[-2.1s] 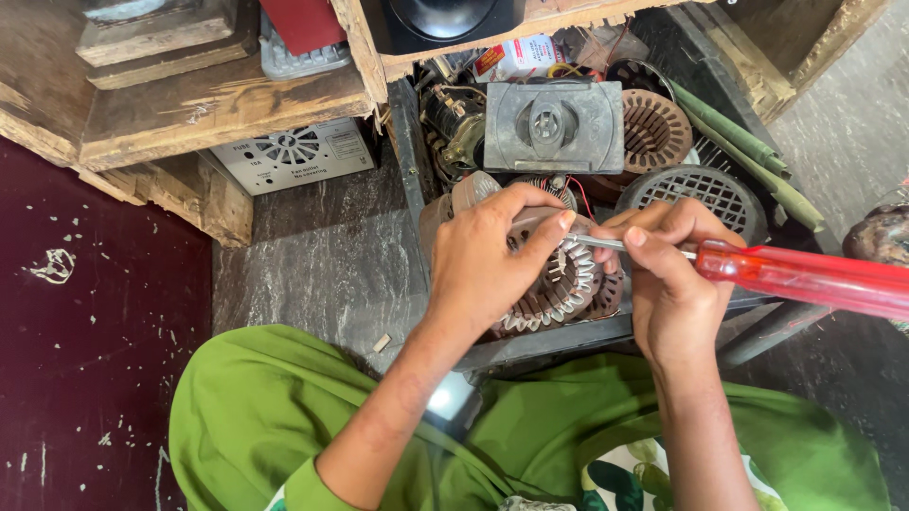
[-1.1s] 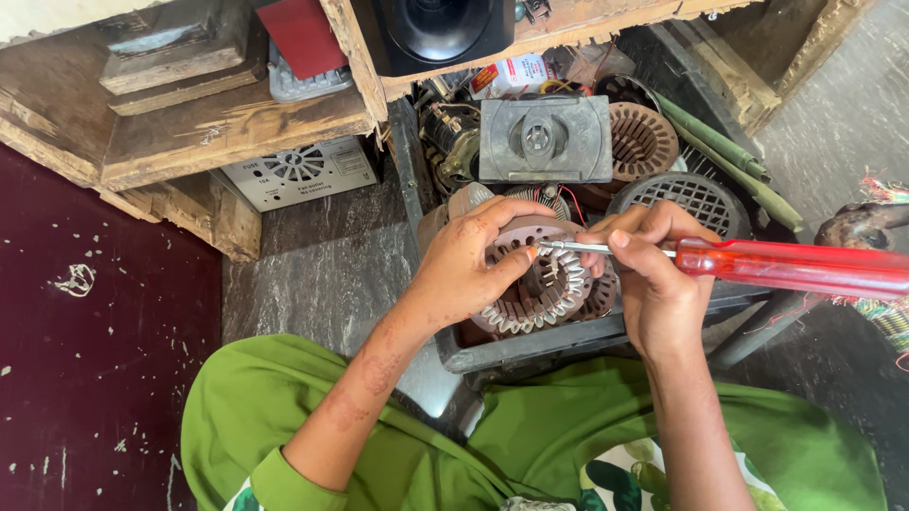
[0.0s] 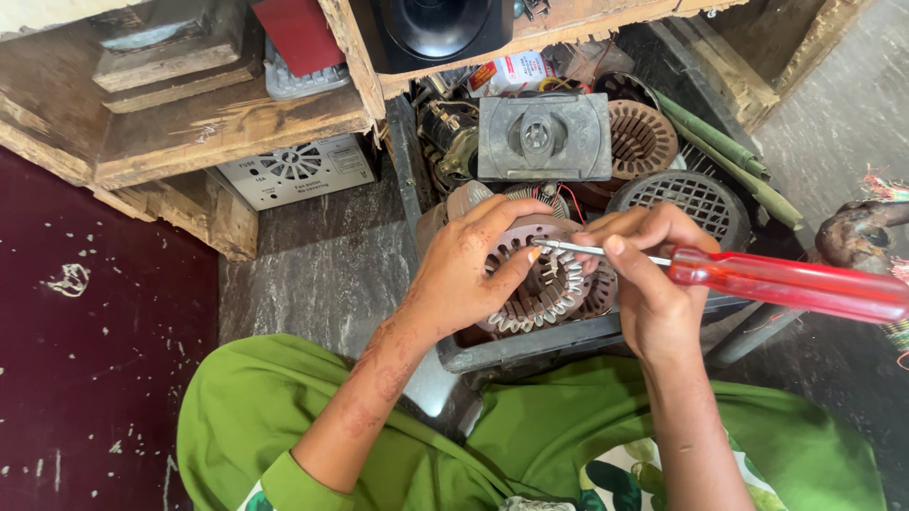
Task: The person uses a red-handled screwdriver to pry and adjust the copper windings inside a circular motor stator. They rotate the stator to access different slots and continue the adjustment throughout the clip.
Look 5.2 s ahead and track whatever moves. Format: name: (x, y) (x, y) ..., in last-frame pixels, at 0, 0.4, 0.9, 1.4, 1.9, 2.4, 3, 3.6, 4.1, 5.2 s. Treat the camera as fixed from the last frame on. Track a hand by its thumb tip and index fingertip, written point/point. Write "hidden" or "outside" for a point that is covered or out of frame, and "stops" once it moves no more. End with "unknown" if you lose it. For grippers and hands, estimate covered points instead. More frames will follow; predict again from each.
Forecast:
red-handled screwdriver: (727, 273) (737, 277) (732, 327) (589, 240) (571, 249) (596, 250) (587, 236) (584, 242) (588, 230) (630, 236)
left hand: (533, 254)/(543, 204) (532, 265)/(548, 207) (533, 267)/(549, 209) (536, 264)/(550, 198) (536, 269)/(546, 212) (557, 267)/(549, 211) (534, 257)/(547, 203) (529, 253)/(546, 205) (536, 255)/(550, 204) (554, 256)/(554, 208)
right hand: (610, 244)/(635, 252) (629, 246)/(647, 258) (623, 250)/(653, 239) (558, 256)/(568, 232) (584, 275)/(566, 228) (567, 270)/(565, 238) (566, 258)/(563, 230) (564, 263)/(573, 234) (557, 252)/(563, 223) (578, 252)/(589, 233)

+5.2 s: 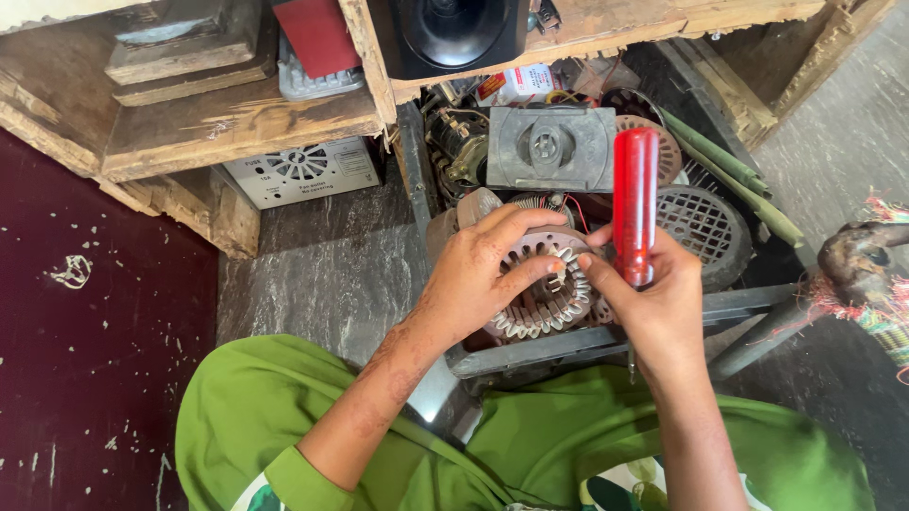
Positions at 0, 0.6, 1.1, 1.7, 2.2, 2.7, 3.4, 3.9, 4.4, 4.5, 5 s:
red-handled screwdriver: (633, 248) (607, 273) (734, 237) (604, 263) (611, 249) (613, 254) (601, 251) (606, 256) (610, 250) (610, 250) (598, 270)
left hand: (560, 266)/(561, 218) (529, 309)/(552, 216) (553, 271)/(556, 221) (542, 270)/(551, 220) (550, 276)/(554, 224) (540, 255)/(520, 222) (533, 248)/(505, 213) (541, 271)/(538, 209) (539, 270)/(533, 218) (540, 269)/(534, 218) (540, 278)/(534, 221)
right hand: (582, 262)/(593, 244) (561, 294)/(579, 274) (754, 229)/(686, 222) (570, 261)/(590, 256) (566, 252)/(582, 239) (565, 249)/(579, 237) (541, 265)/(553, 225) (552, 270)/(556, 227) (558, 265)/(564, 223) (558, 262)/(567, 219) (550, 266)/(596, 243)

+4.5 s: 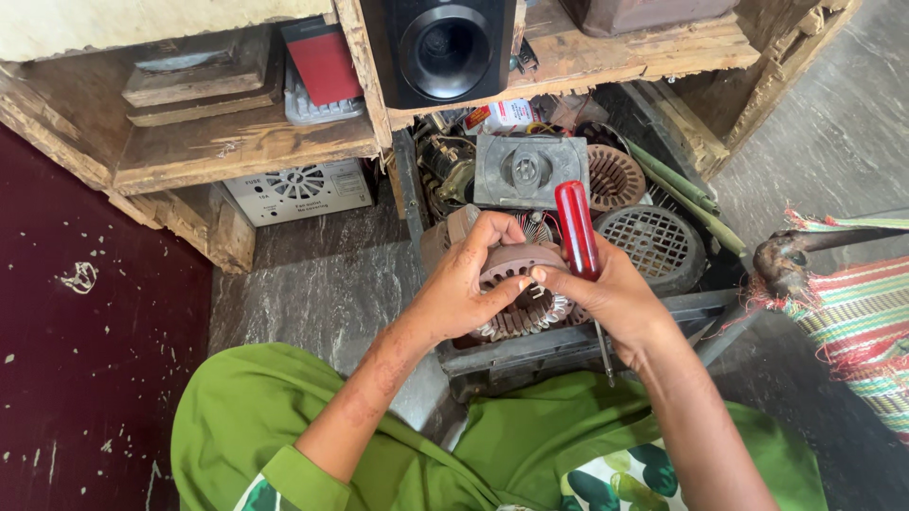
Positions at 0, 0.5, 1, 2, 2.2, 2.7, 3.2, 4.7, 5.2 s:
red-handled screwdriver: (584, 264) (573, 280) (558, 283) (687, 253) (706, 225) (597, 223) (569, 219) stops
left hand: (522, 282)/(516, 235) (522, 290)/(516, 238) (519, 283)/(513, 224) (539, 276)/(513, 222) (535, 280)/(509, 234) (527, 267)/(506, 231) (492, 224)/(514, 233) (536, 224)/(531, 247) (530, 226)/(529, 247)
right hand: (538, 275)/(546, 237) (531, 279)/(572, 258) (531, 276)/(572, 261) (684, 236)/(673, 236) (673, 211)/(683, 211) (590, 232)/(611, 188) (528, 267)/(551, 228) (523, 292)/(546, 254) (540, 286)/(550, 274)

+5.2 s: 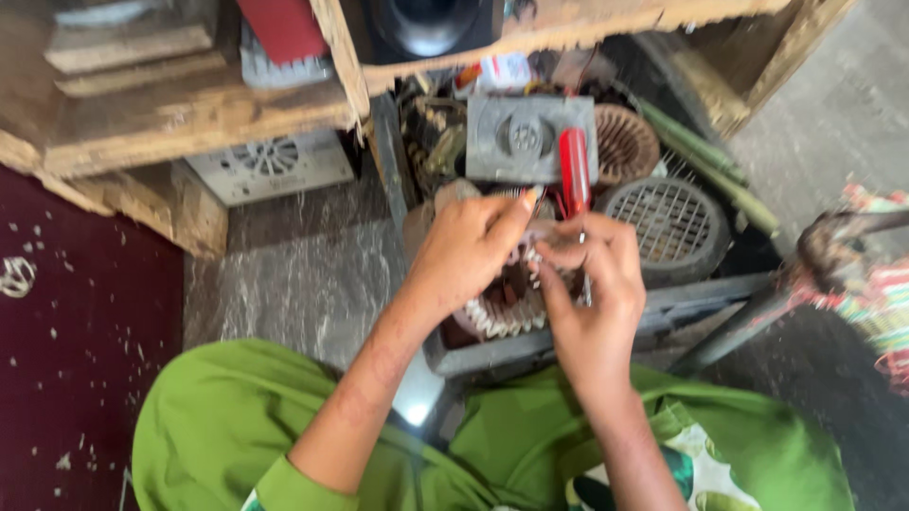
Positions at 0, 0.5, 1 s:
left hand: (529, 201)/(528, 224) (531, 198)/(516, 243) (534, 197)/(514, 247)
right hand: (540, 268)/(551, 256) (545, 262)/(557, 258) (537, 251)/(555, 202)

